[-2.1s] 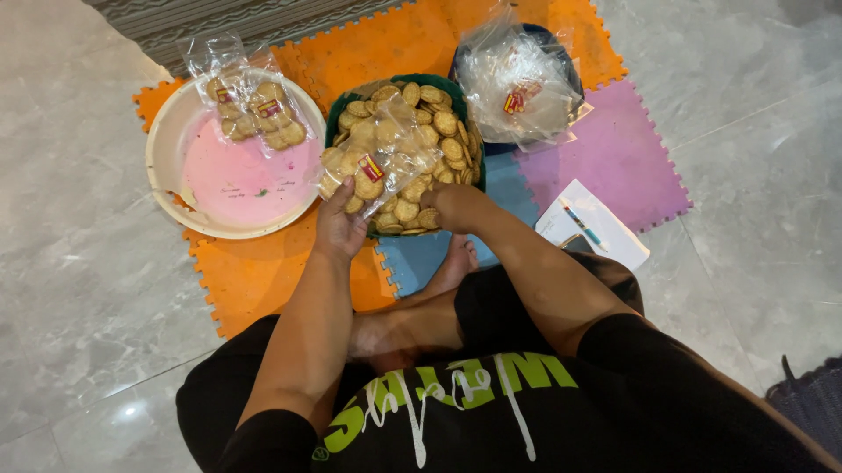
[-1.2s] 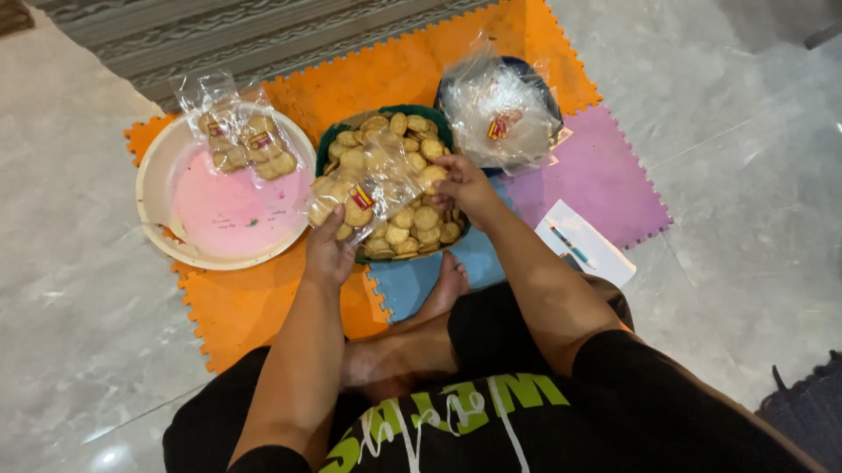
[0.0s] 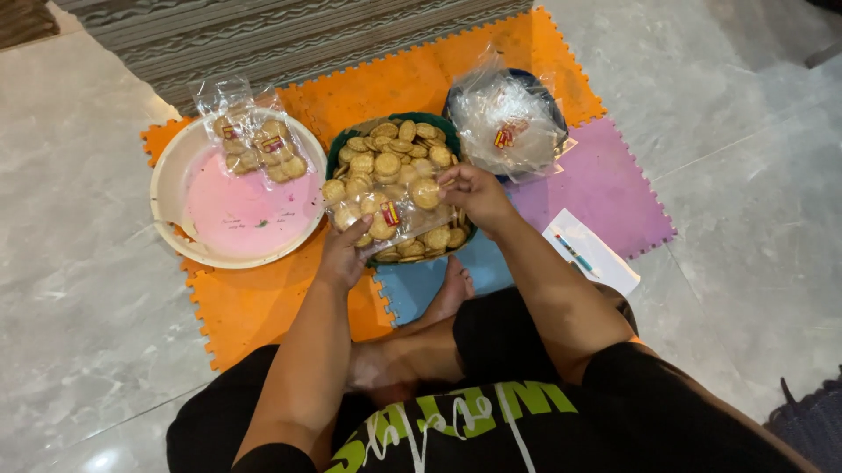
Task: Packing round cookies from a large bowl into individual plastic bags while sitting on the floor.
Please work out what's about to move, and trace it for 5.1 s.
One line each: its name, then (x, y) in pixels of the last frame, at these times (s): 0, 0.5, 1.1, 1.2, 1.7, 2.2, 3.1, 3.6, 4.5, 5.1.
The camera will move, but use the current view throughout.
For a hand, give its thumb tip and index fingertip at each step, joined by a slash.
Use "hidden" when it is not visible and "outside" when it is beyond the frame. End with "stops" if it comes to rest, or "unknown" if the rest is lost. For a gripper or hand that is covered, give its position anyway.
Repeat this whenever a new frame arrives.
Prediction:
clear plastic bag of cookies: (387, 213) (390, 214) (384, 197) (376, 192) (378, 193) (379, 198) (390, 208) (392, 216) (422, 236) (421, 255)
round golden cookie: (425, 193) (405, 204) (388, 193) (377, 188) (378, 189) (379, 193) (401, 205) hidden hidden hidden
round golden cookie: hidden hidden hidden hidden hidden (439, 209) (436, 192) (428, 214) (444, 215) (443, 228)
left hand: (371, 213)/(361, 207) (375, 216)/(368, 213) (367, 212)/(355, 209) (363, 206)/(352, 204) (361, 211)/(351, 212) (362, 215)/(352, 210) (376, 218)/(366, 213) (377, 223)/(366, 216) (380, 229)/(392, 242) (424, 285)/(425, 253)
right hand: (437, 193)/(437, 180) (437, 191)/(417, 194) (447, 171)/(444, 162) (448, 187)/(448, 181) (439, 242)/(439, 236) (438, 206)/(435, 202) (443, 185)/(446, 176) (448, 209)/(442, 212) (451, 226)/(450, 217) (445, 239)/(459, 232)

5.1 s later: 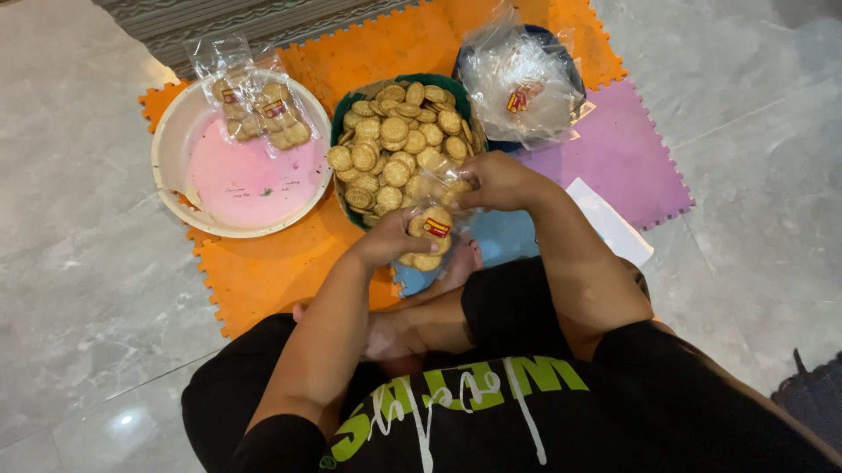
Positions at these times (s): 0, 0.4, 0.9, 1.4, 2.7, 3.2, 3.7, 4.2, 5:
left hand: (435, 255)/(437, 222) (440, 244)/(435, 206) (431, 229)/(426, 204) (442, 224)/(439, 201) (408, 178)/(412, 186) (405, 182)/(407, 190) (416, 185)/(414, 190) (403, 179)/(402, 190) (423, 192)/(420, 192)
right hand: (458, 208)/(472, 201) (460, 213)/(455, 207) (447, 194)/(455, 185) (455, 204)/(453, 194) (438, 165)/(445, 174) (427, 183)/(436, 183) (426, 186)/(428, 180) (432, 162)/(445, 174) (423, 192)/(428, 181)

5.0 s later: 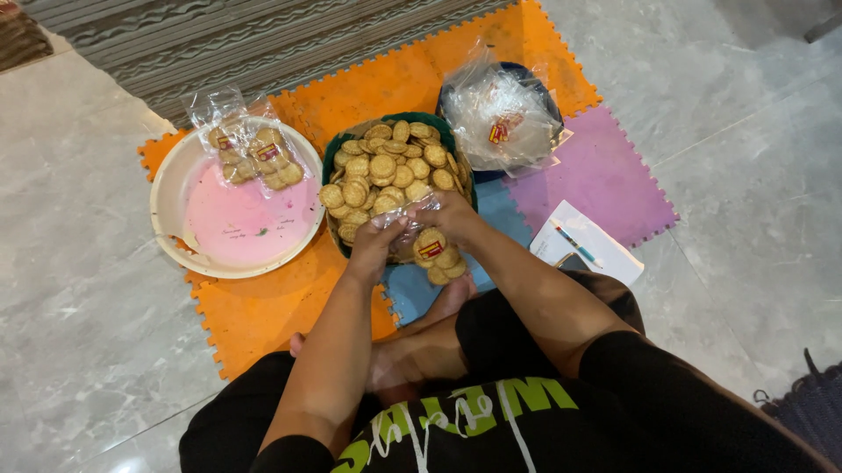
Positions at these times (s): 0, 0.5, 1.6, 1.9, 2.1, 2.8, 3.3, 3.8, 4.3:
clear plastic bag of cookies: (430, 244) (427, 236) (425, 234) (425, 239) (415, 243) stops
left hand: (407, 218)/(404, 219) (388, 210)/(389, 217) (387, 205)/(392, 213) (395, 208)/(403, 210) (393, 207)/(397, 208) (377, 199)/(379, 209) (383, 204)/(385, 211) stops
right hand: (406, 218)/(411, 208) (420, 191)/(430, 199) (411, 201)/(421, 199) (409, 210)/(418, 202) (408, 200)/(412, 200) (417, 193)/(420, 201) (416, 191)/(422, 205) (413, 193)/(423, 203) (410, 197)/(423, 205)

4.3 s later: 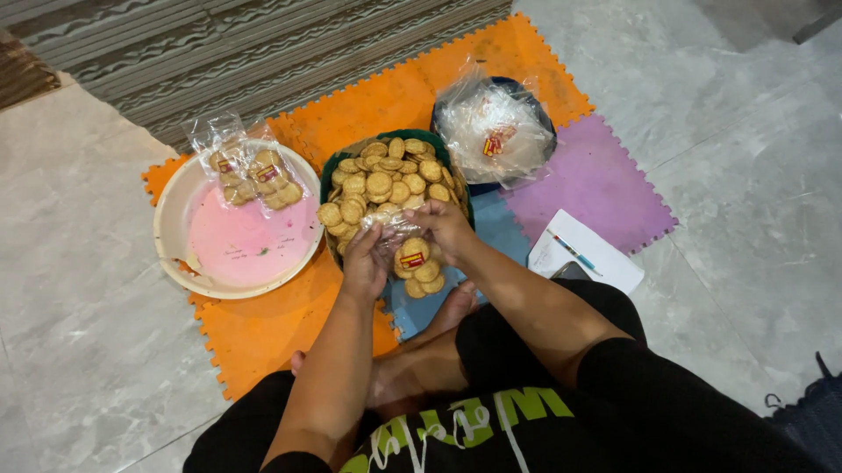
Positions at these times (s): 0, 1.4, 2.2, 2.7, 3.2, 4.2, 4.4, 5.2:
clear plastic bag of cookies: (412, 256) (422, 257) (376, 138) (187, 199) (176, 187) (206, 190) stops
clear plastic bag with red label: hidden hidden hidden hidden hidden (497, 104) (497, 104) (485, 122)
left hand: (375, 220)/(377, 228) (393, 227)/(389, 232) (457, 280)/(450, 280) (435, 340)/(442, 326) (350, 268)/(403, 242) (378, 217)/(401, 211) (375, 216)/(397, 209) (369, 224)/(390, 212)
right hand: (403, 212)/(416, 219) (422, 223)/(427, 220) (403, 130)/(409, 126) (203, 160)/(202, 164) (172, 152)/(181, 136) (504, 145)/(509, 140) (502, 136)/(504, 132) (482, 161)/(505, 143)

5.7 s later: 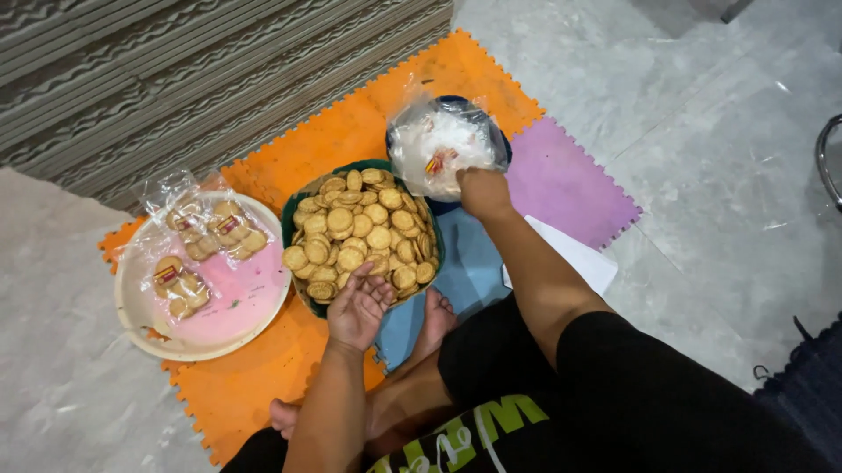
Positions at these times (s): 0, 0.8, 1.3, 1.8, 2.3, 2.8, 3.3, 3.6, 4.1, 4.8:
clear plastic bag with red label: (437, 164) (340, 279) (376, 309) (386, 318) (392, 316) (387, 306) (316, 290) (327, 292) (337, 294) (361, 303)
round golden cookie: hidden hidden hidden hidden hidden hidden hidden hidden (407, 234) (380, 234)
left hand: (351, 279)/(368, 264) (316, 287)/(366, 252) (355, 286)/(379, 278) (372, 300)/(383, 289) (384, 317)/(407, 291) (376, 293)/(392, 278) (292, 288)/(319, 256) (294, 284)/(336, 259) (308, 283)/(348, 264) (337, 290)/(375, 279)
right hand: (468, 185)/(467, 185) (373, 307)/(367, 306) (384, 288)/(373, 249) (396, 282)/(400, 280) (413, 283)/(416, 284) (407, 268)/(405, 268) (409, 254)/(410, 244) (405, 265)/(411, 248) (399, 236)/(401, 226) (388, 231)/(380, 212)

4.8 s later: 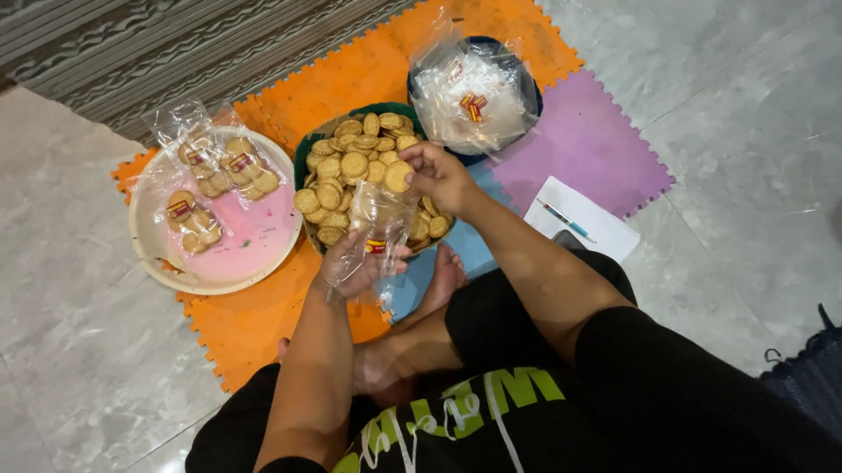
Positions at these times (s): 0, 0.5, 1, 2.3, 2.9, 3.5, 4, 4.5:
clear plastic bag with red label: (374, 244) (381, 252) (382, 255) (391, 207) (392, 221) (400, 260) (411, 271) (409, 217)
round golden cookie: (400, 176) (399, 195) (403, 214) (400, 191) (384, 227) (404, 278) (420, 288) (397, 262)
left hand: (351, 229)/(390, 223) (357, 233)/(396, 232) (359, 235)/(395, 233) (374, 235)/(366, 218) (383, 239)/(371, 217) (401, 260)/(405, 246) (421, 276)/(421, 259) (392, 249)/(391, 229)
right hand: (408, 174)/(402, 152) (403, 190)/(394, 177) (409, 204)/(405, 197) (415, 190)/(420, 173) (428, 221)/(406, 215) (404, 248)/(408, 235) (405, 253)/(417, 239) (420, 192)/(429, 189)

